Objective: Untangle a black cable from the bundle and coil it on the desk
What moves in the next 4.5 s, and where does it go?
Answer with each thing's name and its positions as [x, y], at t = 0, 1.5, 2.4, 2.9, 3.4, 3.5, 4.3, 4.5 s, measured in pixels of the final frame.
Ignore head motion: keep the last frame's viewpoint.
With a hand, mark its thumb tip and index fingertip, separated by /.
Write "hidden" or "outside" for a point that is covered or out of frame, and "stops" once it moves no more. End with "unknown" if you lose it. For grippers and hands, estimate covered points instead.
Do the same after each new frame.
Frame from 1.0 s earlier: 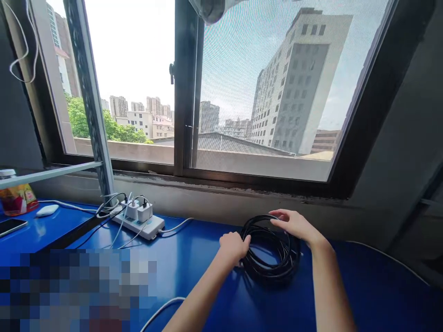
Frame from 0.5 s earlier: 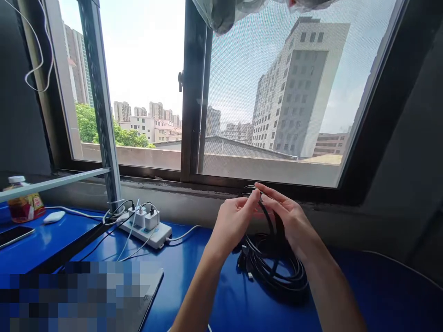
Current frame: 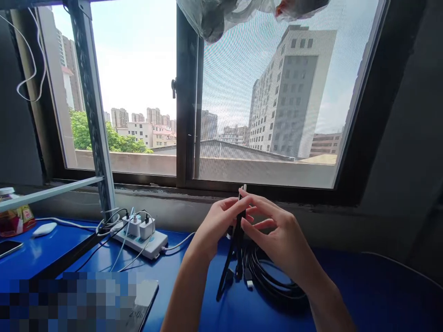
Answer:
black HDMI cable: [235, 242] [238, 243] [235, 226] [246, 238] [233, 236] [231, 231] [236, 206] [233, 197]
left hand: [255, 192]/[257, 207] [246, 193]/[232, 186] [237, 193]/[221, 186] [238, 188]/[224, 190] [235, 196]/[227, 189] [225, 191]/[221, 185] [173, 173]/[166, 167] [181, 173]/[180, 164]
right hand: [240, 217]/[233, 194] [229, 225]/[237, 243] [273, 191]/[259, 202] [247, 203]/[215, 215] [235, 216]/[223, 191] [242, 211]/[240, 179] [333, 190]/[325, 188] [279, 222]/[254, 190]

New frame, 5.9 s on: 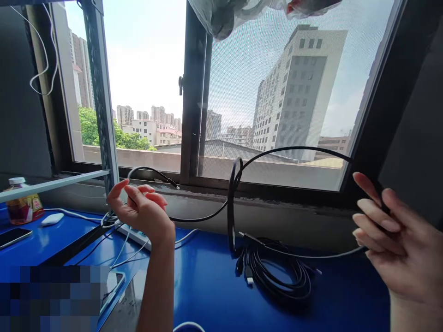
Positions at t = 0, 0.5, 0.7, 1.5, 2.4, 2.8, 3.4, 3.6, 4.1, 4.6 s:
black HDMI cable: [249, 198] [240, 206] [228, 213] [239, 228] [217, 229] [210, 233] [255, 209] [254, 238] [295, 214] [283, 214]
left hand: [131, 183]/[128, 182] [175, 167]/[178, 170] [178, 168]/[175, 172] [144, 174]/[142, 171] [131, 166]/[139, 168] [136, 177]/[139, 174] [228, 184]/[232, 160] [250, 182]/[248, 165] [246, 193]/[218, 154] [243, 186]/[230, 217]
right hand: [376, 187]/[353, 180] [303, 188]/[291, 212] [274, 215]/[252, 206] [298, 201]/[290, 213] [259, 210]/[253, 224] [236, 209]/[241, 220] [271, 201]/[271, 188] [245, 228]/[247, 188] [304, 202]/[298, 178] [310, 198]/[322, 169]

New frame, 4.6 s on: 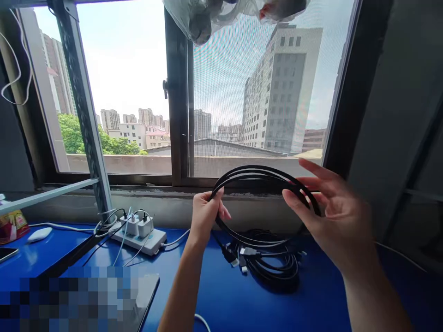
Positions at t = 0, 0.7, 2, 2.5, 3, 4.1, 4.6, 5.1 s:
black HDMI cable: [263, 205] [252, 213] [258, 210] [257, 181] [263, 198] [254, 220] [228, 185] [231, 194]
left hand: [228, 184]/[219, 213] [218, 184]/[211, 207] [268, 218]/[272, 249] [218, 179]/[227, 181] [223, 195]/[231, 185] [234, 185]/[233, 209] [209, 172]/[202, 197] [191, 179]/[203, 199]
right hand: [283, 189]/[291, 163] [265, 192]/[261, 180] [264, 198]/[252, 204] unknown

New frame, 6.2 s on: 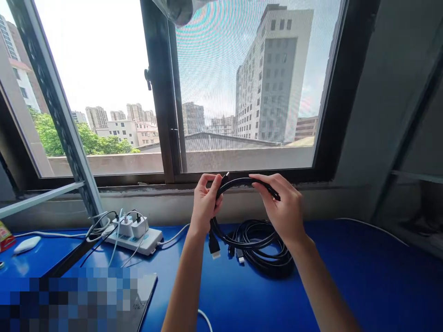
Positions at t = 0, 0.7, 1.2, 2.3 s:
black HDMI cable: [248, 214] [243, 218] [245, 223] [207, 261]
left hand: [225, 170]/[218, 183] [230, 178]/[225, 178] [236, 178]/[234, 183] [188, 243]/[188, 233]
right hand: [252, 182]/[247, 178] [244, 191]/[238, 182] [235, 198]/[230, 188] [216, 239]/[213, 230]

